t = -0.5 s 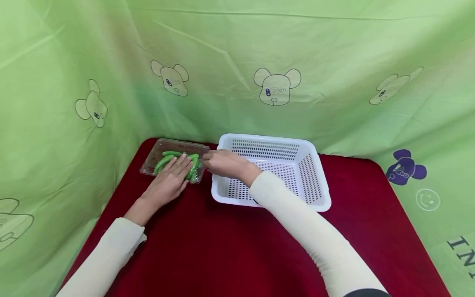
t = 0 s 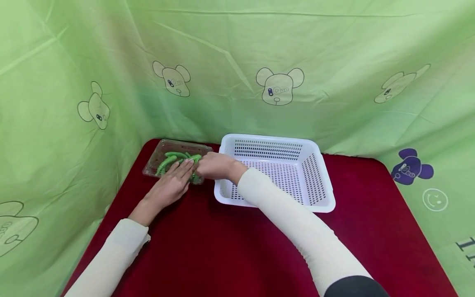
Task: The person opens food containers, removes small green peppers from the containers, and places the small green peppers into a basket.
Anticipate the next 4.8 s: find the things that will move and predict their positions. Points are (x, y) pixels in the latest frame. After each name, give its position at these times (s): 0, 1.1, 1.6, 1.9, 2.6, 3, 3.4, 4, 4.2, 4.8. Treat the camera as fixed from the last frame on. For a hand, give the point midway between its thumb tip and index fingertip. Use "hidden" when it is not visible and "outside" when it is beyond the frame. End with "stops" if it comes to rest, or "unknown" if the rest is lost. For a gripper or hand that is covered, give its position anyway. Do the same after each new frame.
left hand: (194, 176) (176, 179) (185, 182) (185, 182) (185, 180) (184, 180) (185, 181) (184, 181) (186, 180) (187, 178)
right hand: (206, 174) (204, 183) (198, 183) stops

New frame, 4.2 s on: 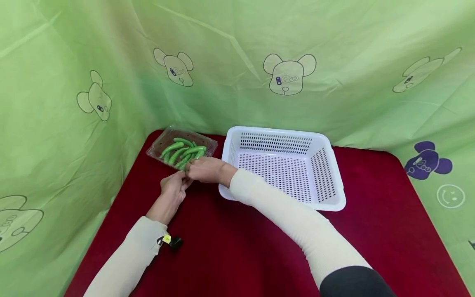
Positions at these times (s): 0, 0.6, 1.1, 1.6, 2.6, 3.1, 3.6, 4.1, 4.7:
left hand: (188, 175) (190, 172) (189, 172) (190, 171) (192, 168) (189, 168) (186, 164) (186, 165) (190, 164)
right hand: (196, 175) (199, 176) (195, 175) (198, 176) (199, 172) (200, 170) (195, 169) (196, 164) (204, 160)

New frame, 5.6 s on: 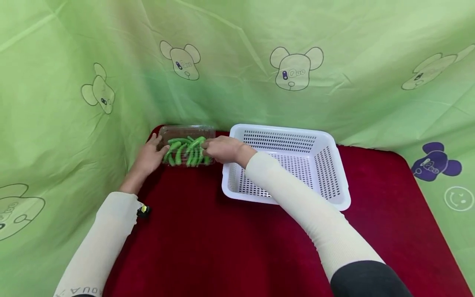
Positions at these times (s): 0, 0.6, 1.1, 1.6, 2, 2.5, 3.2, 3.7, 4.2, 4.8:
left hand: (167, 138) (176, 149) (178, 151) (185, 155) (187, 157) (190, 159) (193, 178) (194, 176) stops
right hand: (216, 155) (212, 146) (186, 188) (205, 186) (207, 179) (205, 179) (205, 177) stops

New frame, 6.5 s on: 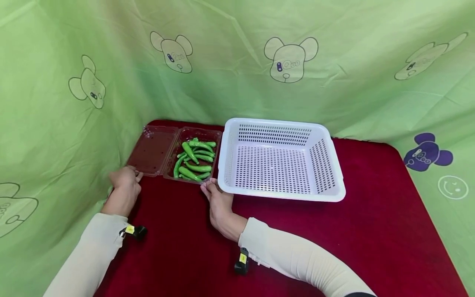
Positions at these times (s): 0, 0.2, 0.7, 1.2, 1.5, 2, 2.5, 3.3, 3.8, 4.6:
small curved green pepper: (202, 145) (202, 145) (202, 145) (202, 145) (202, 145) (212, 138) (212, 141) (216, 138) (221, 123) hidden
left hand: (130, 169) (135, 169) (143, 155) (173, 136) (188, 140) (194, 143) (200, 144) (198, 144) (195, 133) unknown
right hand: (212, 183) (212, 184) (241, 208) (331, 181) (336, 201) stops

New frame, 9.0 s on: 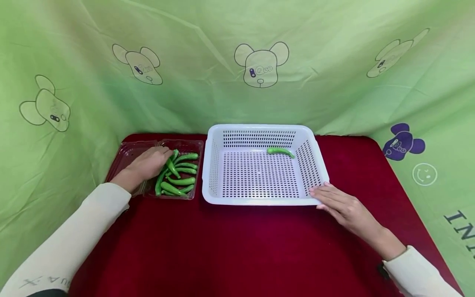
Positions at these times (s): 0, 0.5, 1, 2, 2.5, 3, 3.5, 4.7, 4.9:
small tapered green pepper: (171, 167) (174, 167) (177, 156) (200, 129) (231, 120) (264, 130) (285, 141) (288, 156) (287, 157)
left hand: (171, 157) (173, 160) (174, 154) (195, 127) (224, 117) (258, 128) (280, 142) (288, 155) (286, 154)

